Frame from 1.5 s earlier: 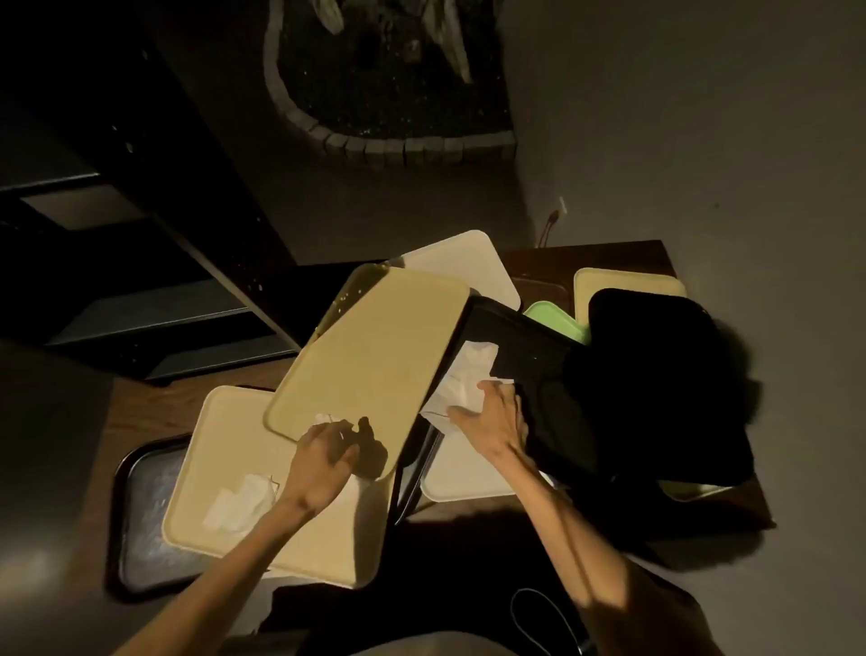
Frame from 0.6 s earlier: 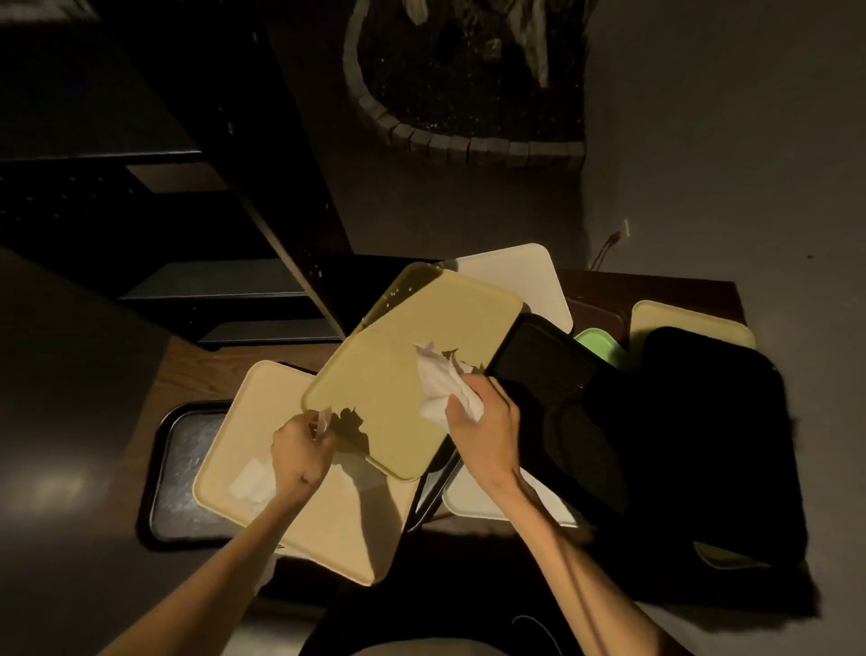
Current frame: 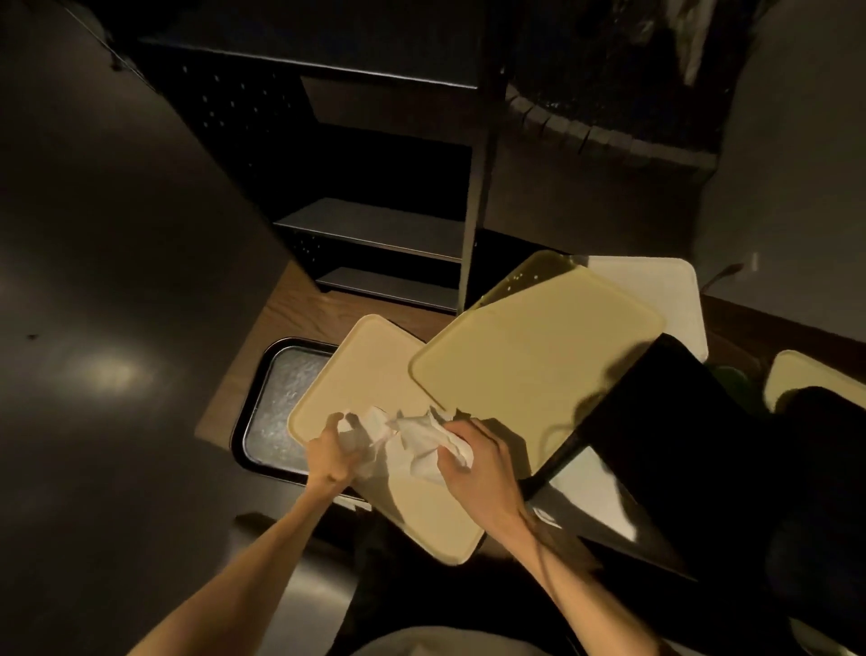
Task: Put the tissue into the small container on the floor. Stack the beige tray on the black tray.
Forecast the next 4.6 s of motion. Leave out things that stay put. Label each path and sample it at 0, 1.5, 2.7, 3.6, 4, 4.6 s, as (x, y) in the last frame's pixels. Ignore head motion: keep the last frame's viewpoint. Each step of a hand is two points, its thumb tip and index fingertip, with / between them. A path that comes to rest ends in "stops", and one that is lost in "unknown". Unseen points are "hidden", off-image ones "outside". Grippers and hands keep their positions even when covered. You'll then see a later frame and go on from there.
crumpled white tissue: (422, 440) (178, 360) (257, 369) (270, 358) (270, 358) hidden
left hand: (370, 451)/(343, 422) (149, 344)/(178, 352) (226, 385)/(231, 381) (134, 336)/(143, 328) (77, 292)/(89, 283) (218, 265)/(235, 254)
right hand: (444, 455)/(440, 433) (155, 374)/(165, 328) (254, 367)/(263, 358) (176, 323)/(176, 311) (104, 281)/(108, 269) (259, 283)/(276, 265)

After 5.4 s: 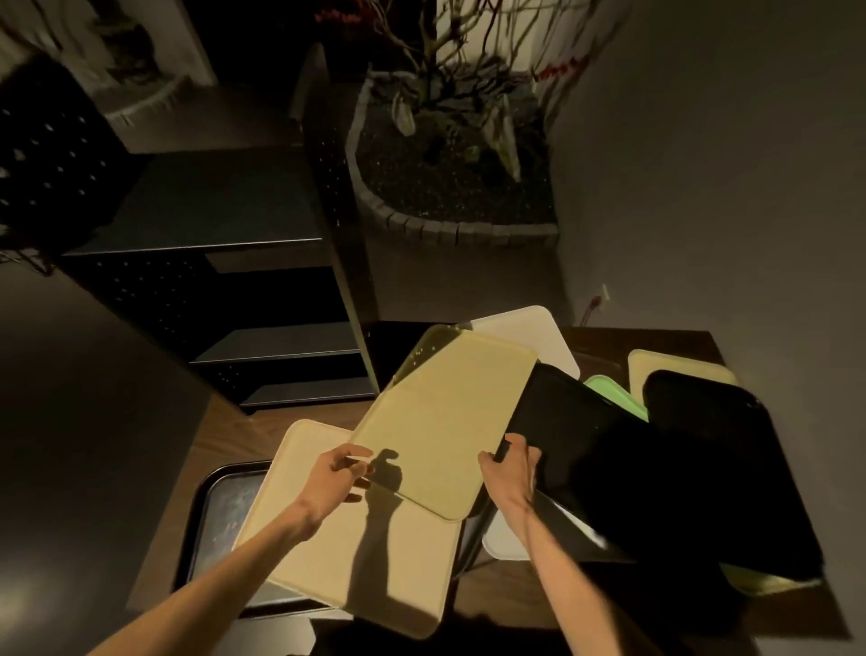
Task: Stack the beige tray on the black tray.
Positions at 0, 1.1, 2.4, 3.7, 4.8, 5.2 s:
yellowish beige tray: (444, 417) (487, 412) (386, 531) (370, 532) (309, 537) (286, 552)
light beige tray: (352, 534) (352, 534) hidden (319, 614) (229, 604) hidden
left hand: (358, 469)/(371, 462) (369, 469)/(371, 462) (305, 602)/(304, 603) (250, 537)/(275, 540) (236, 551)/(235, 543) unknown
right hand: (484, 460)/(505, 443) (555, 399)/(549, 417) (422, 455)/(420, 464) (414, 453)/(413, 461) unknown

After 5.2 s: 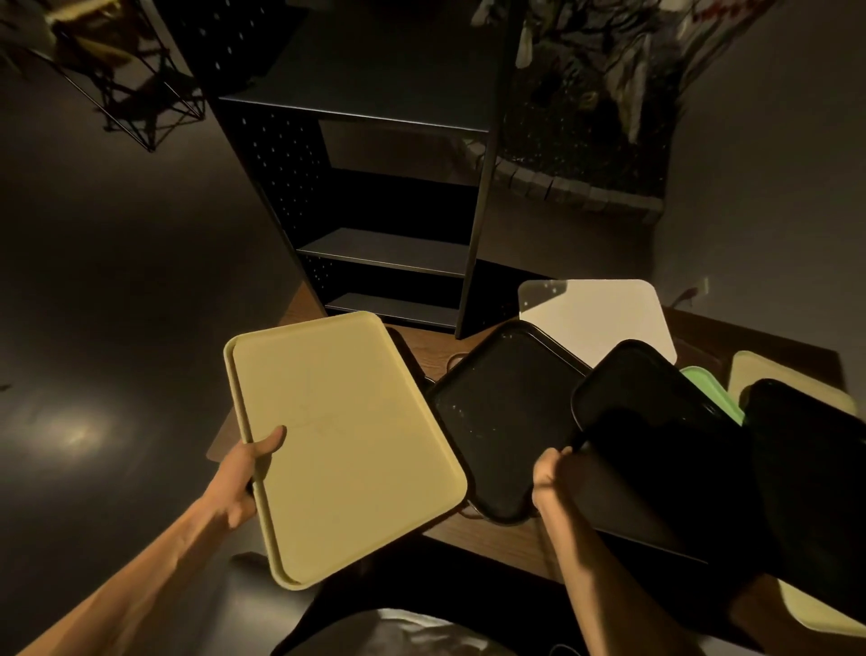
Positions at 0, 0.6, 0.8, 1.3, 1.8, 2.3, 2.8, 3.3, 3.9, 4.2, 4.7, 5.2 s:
yellowish beige tray: (343, 449) (306, 459) (302, 472) (274, 498) (270, 486) (282, 475) (274, 473) (296, 447) (318, 436) (319, 408) (381, 337) (381, 337)
black textured tray: hidden (451, 444) (430, 440) (376, 426) (362, 416) (375, 416) (380, 421) (405, 403) (390, 441) (371, 448) (348, 432) (355, 430)

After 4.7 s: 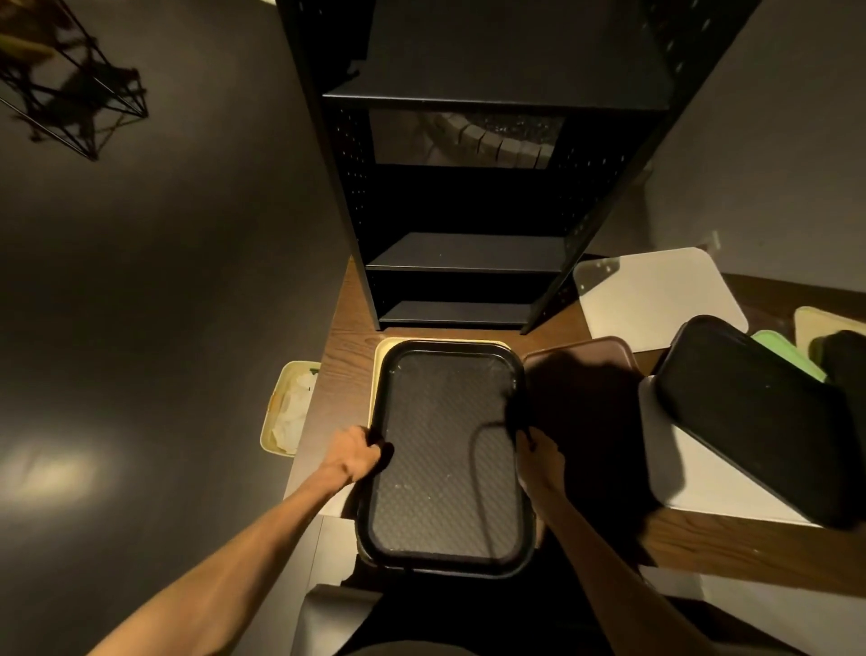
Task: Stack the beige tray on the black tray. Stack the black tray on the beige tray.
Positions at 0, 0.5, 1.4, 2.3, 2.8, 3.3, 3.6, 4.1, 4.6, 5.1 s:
black textured tray: (447, 457) (443, 452) (465, 416) stops
black tray: (755, 417) (755, 417) (755, 417) (785, 411) (790, 416) (807, 422) (814, 416) (734, 410) (709, 441) (648, 449)
black tray: (848, 392) (848, 392) (848, 392) (848, 392) outside outside outside (762, 412) (708, 410) (639, 433)
left hand: (382, 444)/(378, 454) (376, 464)/(363, 458) (580, 398)/(573, 401) (762, 456)/(772, 451) (749, 456)/(758, 442) (776, 432)/(784, 416) (835, 403)/(811, 397) (772, 368)/(748, 377) (686, 392)/(687, 379) (593, 410)/(609, 406)
right hand: (523, 435)/(524, 436) (519, 447)/(518, 451) (676, 420)/(666, 413) outside (842, 489)/outside outside outside (830, 496)/(803, 441) (751, 455)/(725, 419) (724, 386)/(706, 391)

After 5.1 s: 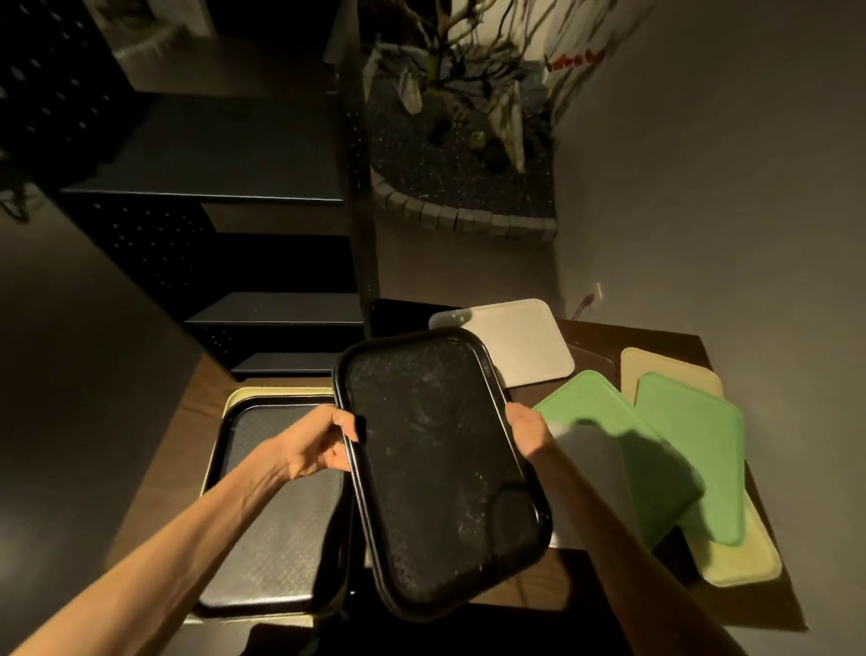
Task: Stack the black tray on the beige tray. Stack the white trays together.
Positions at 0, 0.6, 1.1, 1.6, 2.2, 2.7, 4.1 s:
black tray: (440, 467) (316, 501) (272, 494) stops
white tray: (589, 487) (589, 487) (589, 487) (589, 487) (589, 487) (589, 487) (459, 473)
brown tray: (423, 461) (423, 461) (423, 461) (423, 461) (423, 461) (423, 461) (388, 438)
left hand: (358, 444)/(366, 439) (246, 473)/(247, 465) (205, 471)/(206, 461) (204, 475)/(195, 480) (255, 455)/(246, 444) (369, 459)/(380, 452) (418, 479)/(422, 487)
right hand: (509, 419)/(503, 425) (392, 488)/(399, 482) (338, 484)/(342, 476) (339, 495)/(348, 485) (351, 465)/(363, 466) (459, 457)/(453, 466) (537, 472)/(531, 471)

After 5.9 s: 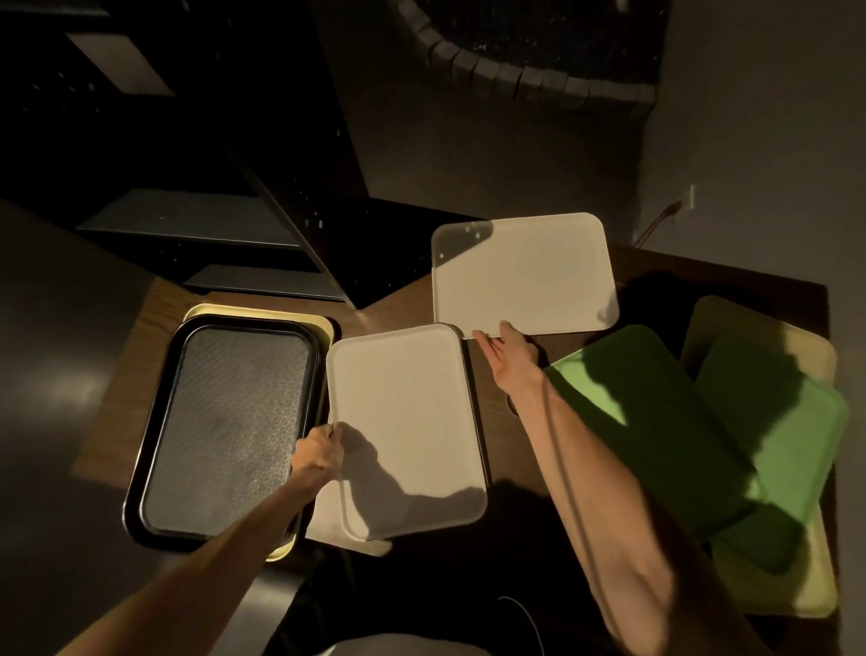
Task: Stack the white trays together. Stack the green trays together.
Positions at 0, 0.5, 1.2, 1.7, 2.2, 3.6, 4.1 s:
white tray: (406, 430) (408, 443) (390, 528) hidden hidden hidden hidden
white tray: (524, 275) (489, 331) (436, 417) (405, 443) (407, 449) hidden hidden
green tray: (652, 426) (652, 426) (652, 426) (652, 426) (646, 444) (420, 443) (408, 448)
left hand: (337, 426)/(335, 439) (343, 447)/(338, 444) (337, 420)/(343, 431) (333, 455)/(337, 474) (380, 433)/(377, 407) (347, 385)/(357, 387) (347, 444)/(342, 402)

